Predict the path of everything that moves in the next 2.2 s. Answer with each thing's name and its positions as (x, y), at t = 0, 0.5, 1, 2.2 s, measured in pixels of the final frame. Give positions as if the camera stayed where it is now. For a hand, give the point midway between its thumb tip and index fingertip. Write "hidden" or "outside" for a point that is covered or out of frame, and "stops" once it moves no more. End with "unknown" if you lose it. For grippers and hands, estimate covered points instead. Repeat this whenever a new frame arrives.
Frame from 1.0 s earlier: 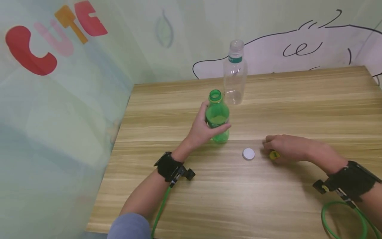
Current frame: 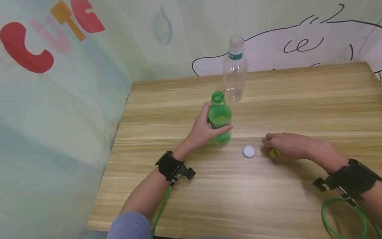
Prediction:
yellow bottle cap: (274, 153) (274, 153) (269, 138) (258, 124)
right hand: (263, 156) (263, 156) (258, 143) (248, 130)

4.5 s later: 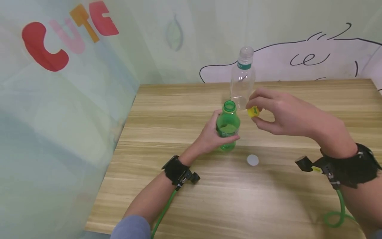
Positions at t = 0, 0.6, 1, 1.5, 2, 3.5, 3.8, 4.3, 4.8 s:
yellow bottle cap: (253, 112) (250, 108) (244, 103) (237, 102) (232, 103) (229, 106) stops
right hand: (244, 116) (241, 112) (235, 107) (228, 107) (224, 110) (221, 113) (220, 112) (218, 110) (223, 110)

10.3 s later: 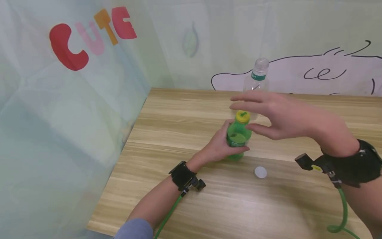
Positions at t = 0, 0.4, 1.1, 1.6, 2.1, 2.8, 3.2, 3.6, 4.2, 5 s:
right hand: (232, 119) (234, 122) (231, 121) (237, 119) (241, 119) (233, 122) (233, 121) (233, 120) (232, 120) (232, 117)

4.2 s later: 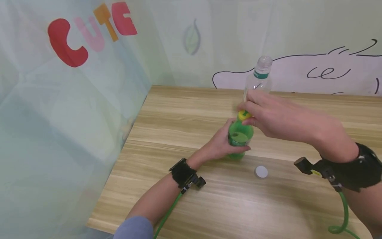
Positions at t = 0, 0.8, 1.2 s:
right hand: (233, 119) (233, 116) (253, 109)

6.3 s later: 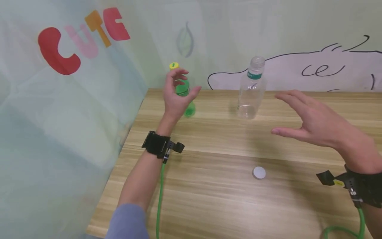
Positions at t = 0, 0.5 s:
left hand: (185, 80) (208, 79)

